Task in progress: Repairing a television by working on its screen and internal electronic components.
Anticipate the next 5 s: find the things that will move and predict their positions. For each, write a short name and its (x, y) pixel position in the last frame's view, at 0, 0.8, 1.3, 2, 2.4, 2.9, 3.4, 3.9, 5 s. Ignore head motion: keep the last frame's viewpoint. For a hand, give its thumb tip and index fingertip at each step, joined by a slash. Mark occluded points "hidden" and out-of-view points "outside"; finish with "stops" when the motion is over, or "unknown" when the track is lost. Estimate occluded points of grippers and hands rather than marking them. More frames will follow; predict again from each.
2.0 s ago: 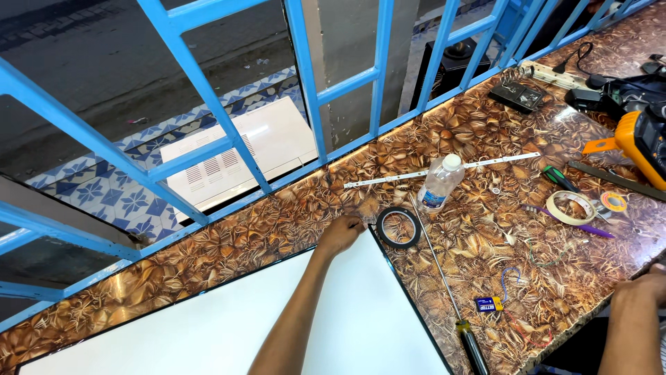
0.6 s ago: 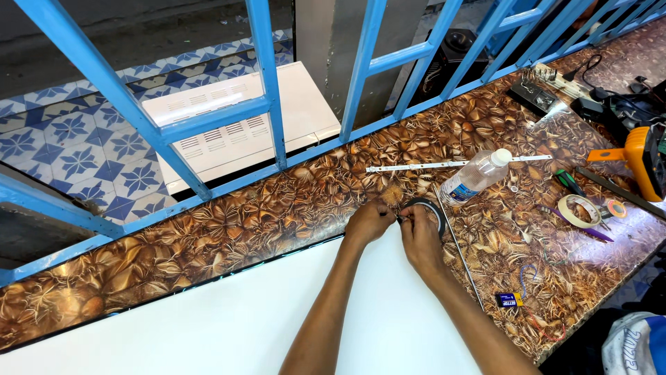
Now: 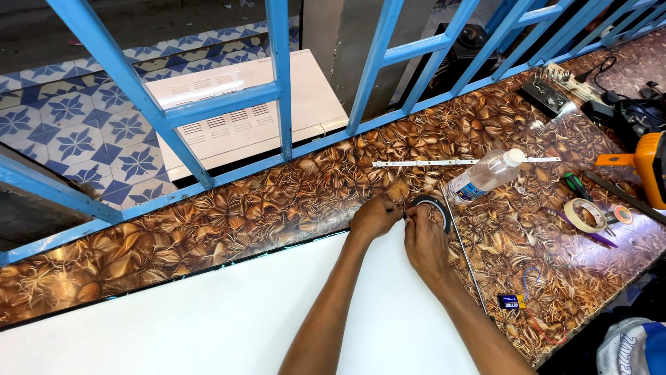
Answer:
right hand: (411, 222)/(410, 216) (408, 224)/(406, 222) (411, 222)/(409, 218) (408, 225)/(408, 220) (410, 215)/(408, 214) (411, 214)/(409, 215) (414, 223)/(411, 219) (411, 225)/(408, 222) (430, 208)/(418, 197)

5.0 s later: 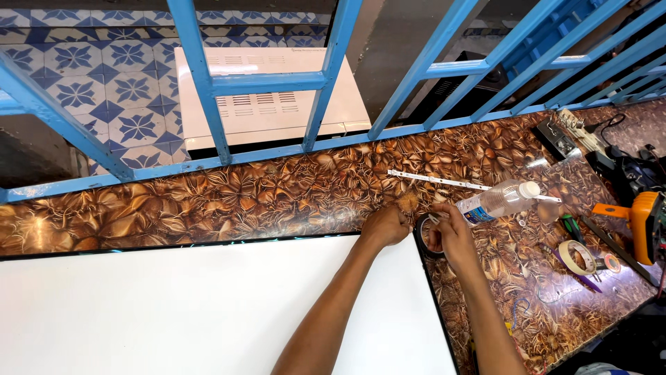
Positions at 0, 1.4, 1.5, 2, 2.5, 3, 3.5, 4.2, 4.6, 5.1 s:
right hand: (442, 223)/(431, 211) (417, 229)/(419, 232) (419, 228)/(419, 231) (422, 234)/(417, 219) (419, 230)/(424, 220) (429, 232)/(430, 224) (423, 237)/(420, 234) (422, 233)/(420, 233) (418, 233)/(415, 234) (414, 234)/(409, 233)

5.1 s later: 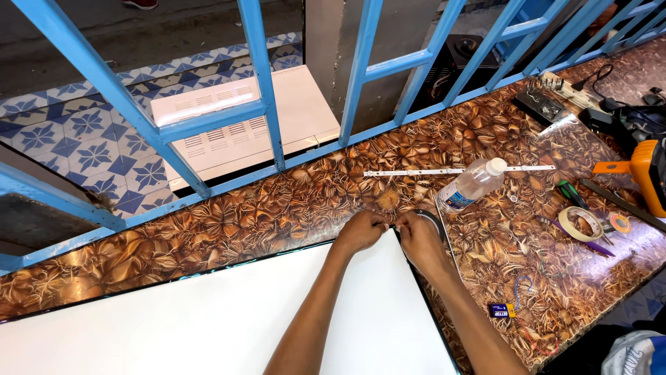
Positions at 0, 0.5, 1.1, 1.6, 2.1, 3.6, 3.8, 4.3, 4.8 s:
small razor blade: (393, 226) (397, 228) (395, 226) (394, 226) (393, 226) (412, 225) (406, 228) (409, 228) (413, 229)
right hand: (398, 231)/(394, 230) (403, 225)/(400, 225) (400, 226)/(397, 228) (400, 224)/(399, 225) (399, 225)/(398, 225) (416, 225)/(409, 217) (413, 230)/(404, 226) (404, 237)/(396, 235) (421, 234)/(408, 224)

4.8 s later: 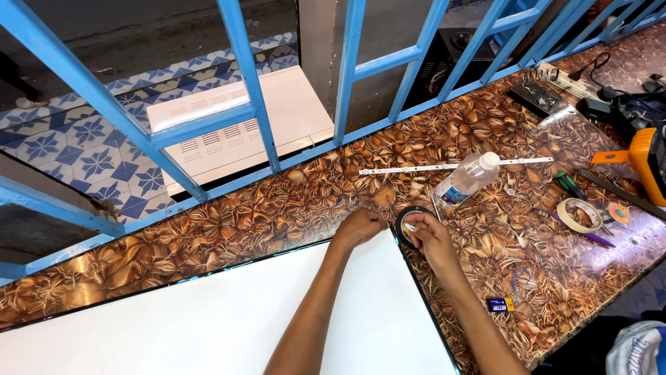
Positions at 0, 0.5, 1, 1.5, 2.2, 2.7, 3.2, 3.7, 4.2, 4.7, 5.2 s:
small razor blade: (409, 226) (401, 229) (392, 224) (393, 224) (392, 224) (394, 225) hidden hidden hidden hidden hidden
right hand: (417, 232)/(405, 221) (403, 232)/(400, 228) (397, 231)/(395, 228) (398, 230)/(395, 228) (398, 230)/(395, 228) (401, 225)/(396, 223) stops

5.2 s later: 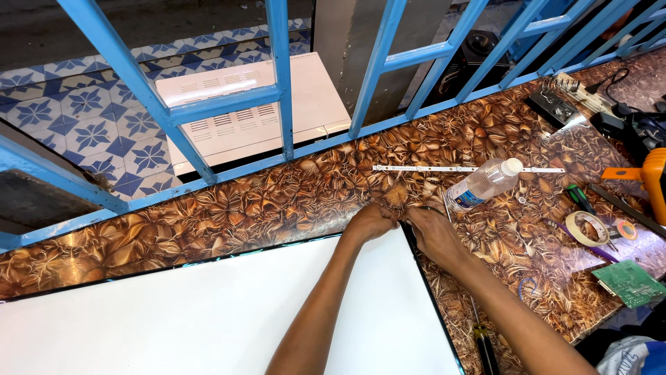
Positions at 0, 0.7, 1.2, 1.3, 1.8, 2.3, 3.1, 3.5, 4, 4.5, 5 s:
right hand: (415, 225)/(407, 227) (419, 227)/(407, 221) (419, 226)/(405, 221) (418, 226)/(405, 221) (418, 227)/(404, 220) (418, 219)/(411, 214) (409, 229)/(405, 226) stops

